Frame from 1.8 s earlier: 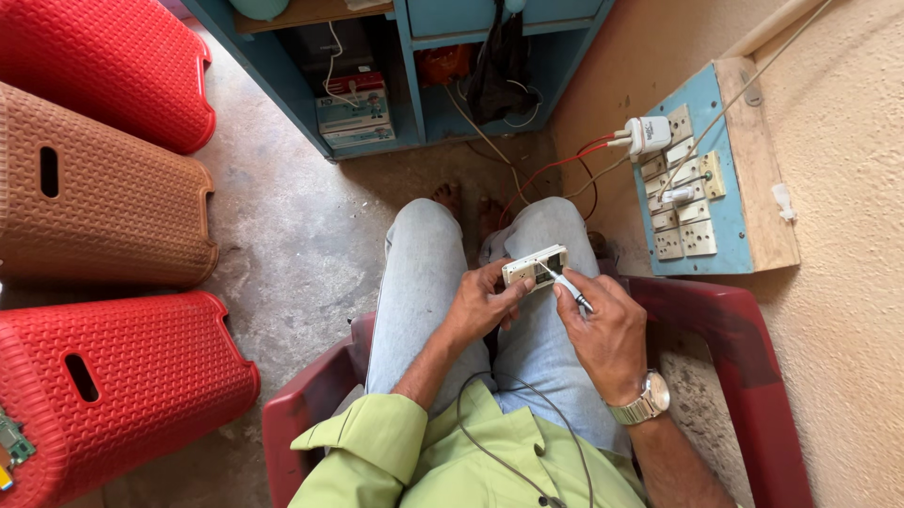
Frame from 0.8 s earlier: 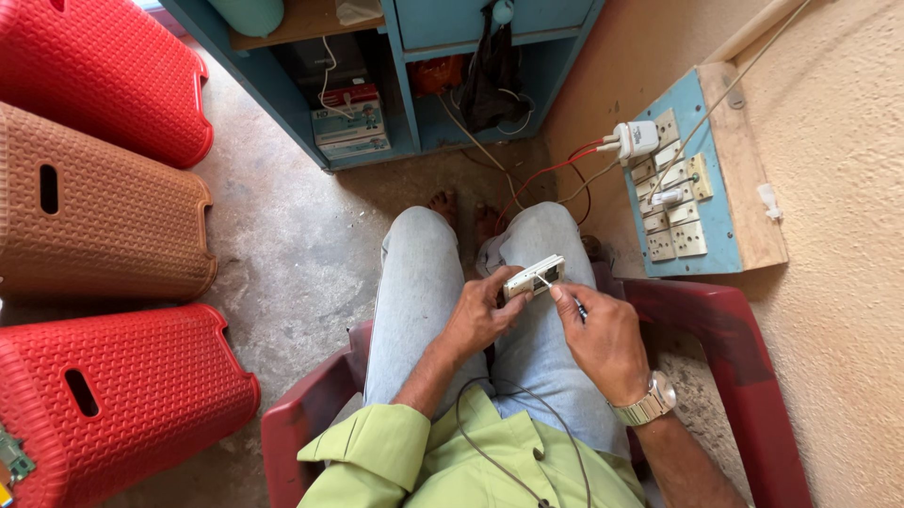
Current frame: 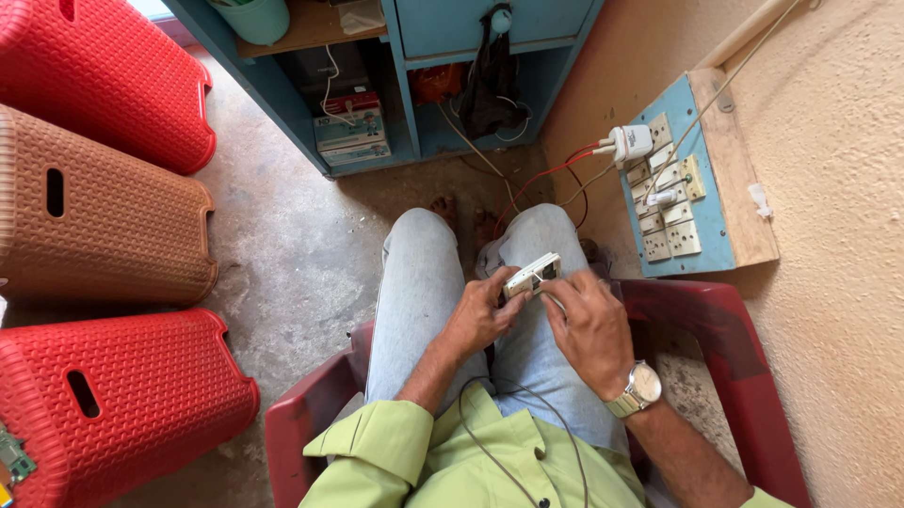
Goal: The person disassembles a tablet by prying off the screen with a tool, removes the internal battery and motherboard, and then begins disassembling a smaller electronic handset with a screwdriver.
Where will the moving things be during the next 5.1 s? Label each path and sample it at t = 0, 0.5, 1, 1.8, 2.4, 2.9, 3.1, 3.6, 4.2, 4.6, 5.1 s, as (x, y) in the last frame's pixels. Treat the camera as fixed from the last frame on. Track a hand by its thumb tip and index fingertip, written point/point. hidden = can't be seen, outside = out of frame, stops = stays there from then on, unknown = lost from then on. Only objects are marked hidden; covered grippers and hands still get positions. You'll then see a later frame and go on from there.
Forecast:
small white handset: (531, 275) (529, 275) (530, 276) (544, 310) (541, 308) (542, 308) (544, 307) (550, 307) (540, 300) (524, 296) (520, 298)
small silver screwdriver: (554, 296) (554, 294) (557, 292) (564, 285) (554, 289) (560, 291) (559, 289) (573, 287) (576, 306) (604, 306) (594, 295)
left hand: (528, 295)/(526, 275) (529, 295)/(527, 276) (527, 294)/(526, 277) (538, 302)/(536, 286) (521, 267)/(527, 268) (440, 235)/(458, 237) (206, 262)/(213, 237) (160, 137)/(134, 103) (542, 302)/(540, 287) (527, 284)/(540, 283) (525, 284)/(536, 281)
right hand: (543, 294)/(552, 281) (543, 293)/(550, 272) (543, 296)/(557, 271) (567, 294)/(560, 281) (558, 296)/(548, 286) (559, 296)/(551, 286) (559, 295)/(554, 285) (571, 293)/(567, 285) (571, 314)/(569, 303) (590, 315)/(600, 295) (584, 301)/(596, 284)

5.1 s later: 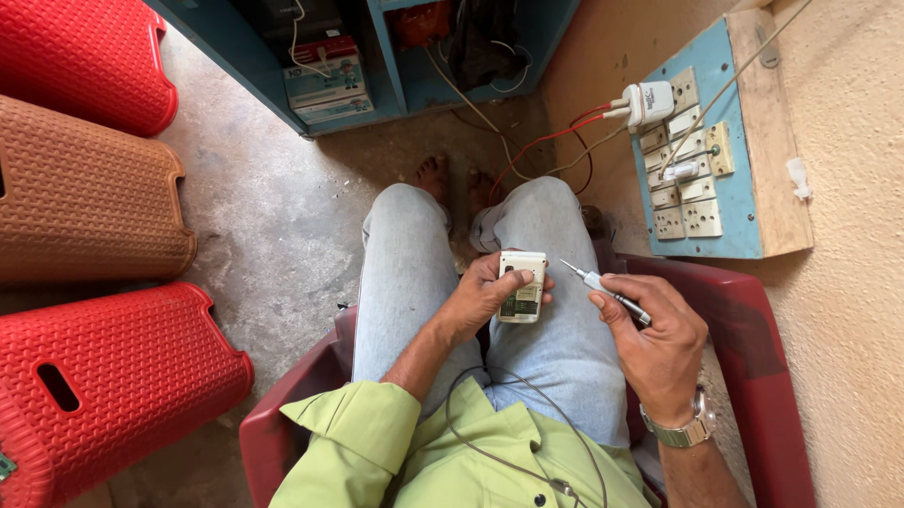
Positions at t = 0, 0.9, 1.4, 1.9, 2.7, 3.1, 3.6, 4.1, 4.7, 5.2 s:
small silver screwdriver: (606, 291) (574, 277) (564, 275) (574, 288) (618, 299) (607, 301) (545, 294) (546, 296) (533, 286) (548, 288)
left hand: (528, 271)/(540, 267) (531, 274)/(539, 272) (533, 278)/(541, 276) (534, 278)/(545, 274) (485, 227)/(545, 239) (489, 230)/(547, 241) (499, 239)/(550, 244) (515, 250)/(551, 246) stops
right hand: (594, 297)/(608, 279) (572, 288)/(579, 272) (564, 284)/(569, 268) (574, 301)/(578, 286) (602, 298)/(617, 285) (590, 305)/(603, 291) (533, 301)/(536, 277) (538, 304)/(538, 282) (529, 298)/(539, 275) (531, 300)/(534, 265)

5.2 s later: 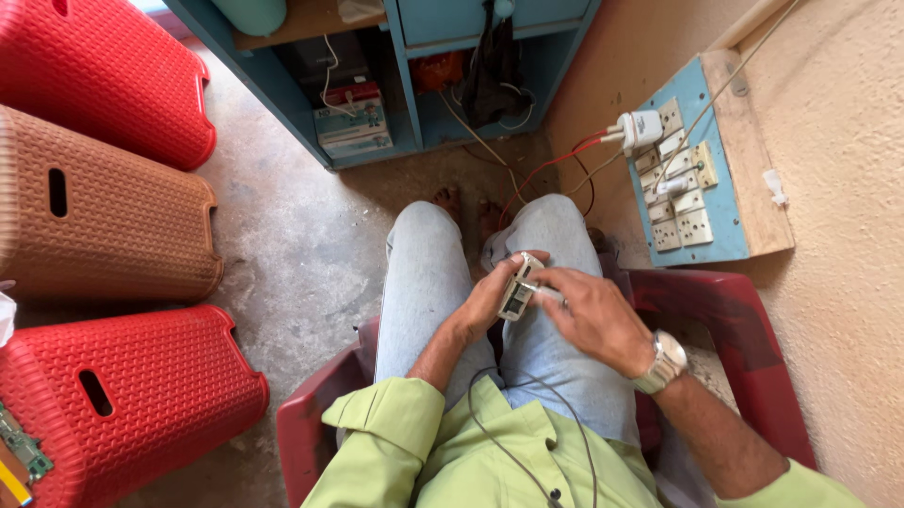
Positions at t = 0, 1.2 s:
right hand: (533, 304)/(535, 272) (550, 303)/(552, 281)

